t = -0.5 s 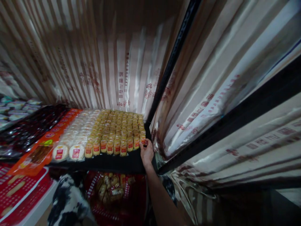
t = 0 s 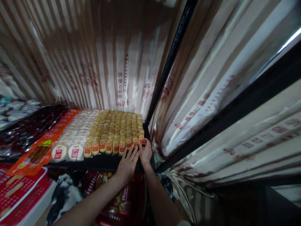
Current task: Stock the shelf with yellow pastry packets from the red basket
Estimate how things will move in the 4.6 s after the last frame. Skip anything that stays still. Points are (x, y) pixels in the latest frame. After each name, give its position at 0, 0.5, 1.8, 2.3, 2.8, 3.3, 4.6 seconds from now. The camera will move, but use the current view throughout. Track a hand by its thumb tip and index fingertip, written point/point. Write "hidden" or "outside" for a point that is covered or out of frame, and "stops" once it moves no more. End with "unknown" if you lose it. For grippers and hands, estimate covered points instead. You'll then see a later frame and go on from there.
left hand: (136, 164)/(140, 153) (133, 153)/(138, 143) (132, 153)/(138, 144) (134, 154)/(138, 146) (140, 170)/(143, 164) (131, 170)/(134, 164) (113, 155)/(109, 145)
right hand: (141, 143)/(143, 140) (141, 142)/(143, 140) (140, 143)/(139, 142) (141, 142)/(140, 142) (147, 141)/(144, 140) (136, 146)/(133, 144) (123, 141)/(131, 134)

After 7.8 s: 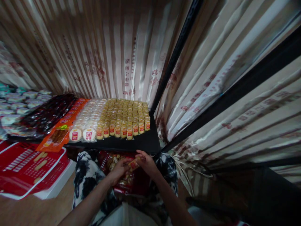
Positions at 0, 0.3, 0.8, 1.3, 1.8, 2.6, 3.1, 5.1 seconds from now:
yellow pastry packet: (135, 163) (135, 152) (142, 144) (143, 133) stops
left hand: (133, 165)/(133, 162) (136, 155)/(134, 152) (137, 150)/(136, 144) (139, 146)/(143, 140) (140, 143)/(143, 135) (141, 141)/(144, 134) (142, 141)/(144, 134) unknown
right hand: (136, 159)/(136, 151) (137, 153)/(140, 145) (142, 146)/(143, 141) (145, 137)/(144, 131) (143, 134)/(143, 127) (143, 135)/(143, 131) (143, 134)/(144, 132) unknown

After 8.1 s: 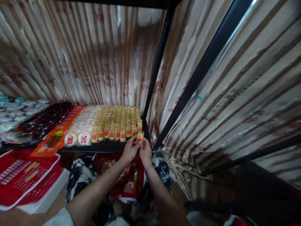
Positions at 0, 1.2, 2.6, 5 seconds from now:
yellow pastry packet: (140, 137) (140, 131) stops
right hand: (141, 143)/(141, 138) (142, 133)/(143, 128) (141, 133)/(141, 132) (120, 168)/(117, 163)

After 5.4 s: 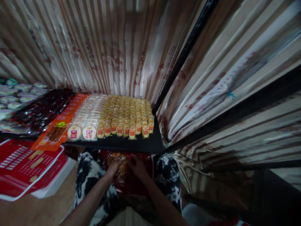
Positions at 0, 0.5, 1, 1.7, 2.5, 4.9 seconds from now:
yellow pastry packet: (123, 162) (130, 157) (135, 150) (140, 130) (140, 129) (139, 133)
left hand: (125, 162)/(126, 164) (128, 154)/(126, 151) (134, 150)/(134, 144) (140, 133)/(141, 126) (140, 138)/(144, 132) (123, 165)/(125, 165)
right hand: (129, 162)/(129, 157) (134, 158)/(133, 157) (139, 154)/(139, 150) (148, 137)/(149, 130) (147, 138)/(147, 131) (123, 165)/(123, 165)

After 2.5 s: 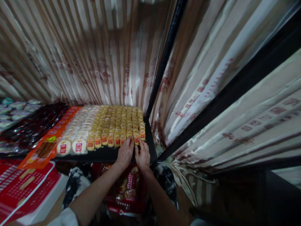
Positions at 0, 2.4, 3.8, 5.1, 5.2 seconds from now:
yellow pastry packet: hidden hidden (129, 164) (110, 141) (110, 141)
left hand: (131, 147)/(134, 141) (117, 178)/(119, 178) (125, 161)/(124, 158) (100, 144)/(102, 135) (101, 143)/(103, 134)
right hand: (137, 147)/(138, 139) (116, 179)/(116, 178) (134, 166)/(129, 167) (105, 148)/(106, 145) (105, 149)/(103, 148)

